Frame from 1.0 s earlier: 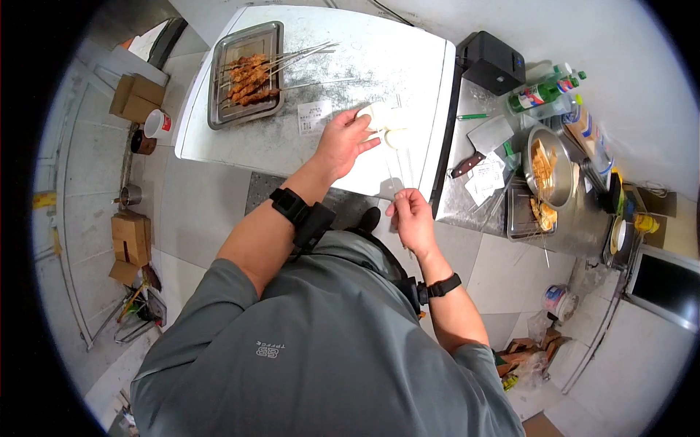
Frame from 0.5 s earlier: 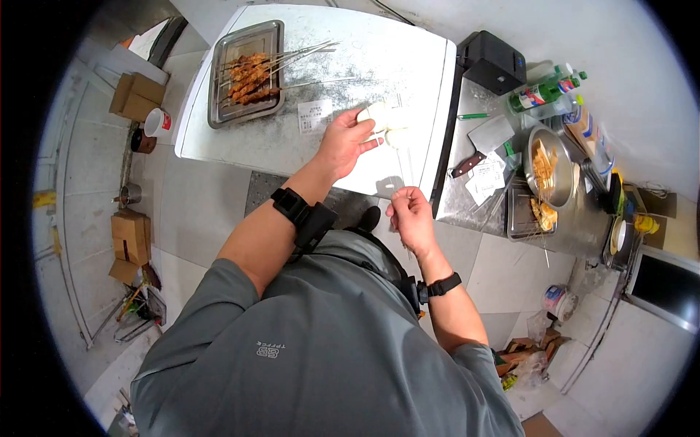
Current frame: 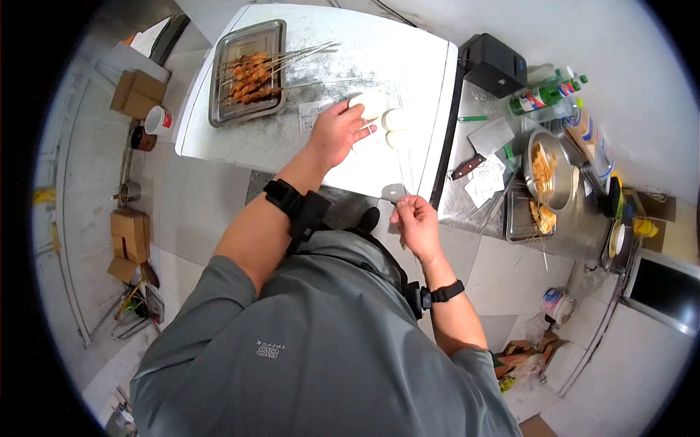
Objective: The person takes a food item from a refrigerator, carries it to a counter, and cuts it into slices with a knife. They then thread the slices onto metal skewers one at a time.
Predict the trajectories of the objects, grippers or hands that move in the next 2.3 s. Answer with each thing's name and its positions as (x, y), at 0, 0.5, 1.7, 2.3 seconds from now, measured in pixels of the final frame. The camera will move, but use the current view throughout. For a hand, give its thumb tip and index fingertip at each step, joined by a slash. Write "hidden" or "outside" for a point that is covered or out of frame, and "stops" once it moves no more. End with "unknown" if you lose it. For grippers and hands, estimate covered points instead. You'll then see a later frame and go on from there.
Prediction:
pair of metal skewers: (406, 179) (406, 182) (408, 177) (420, 188)
white onion slice: (369, 105) (369, 106) (401, 136) (419, 149)
left hand: (360, 103)/(368, 98) (361, 103)/(369, 98) (368, 128)/(357, 120) (370, 147)/(366, 126)
right hand: (400, 199)/(398, 200) (401, 203)/(398, 208) (410, 192)/(406, 195) (424, 203)/(419, 207)

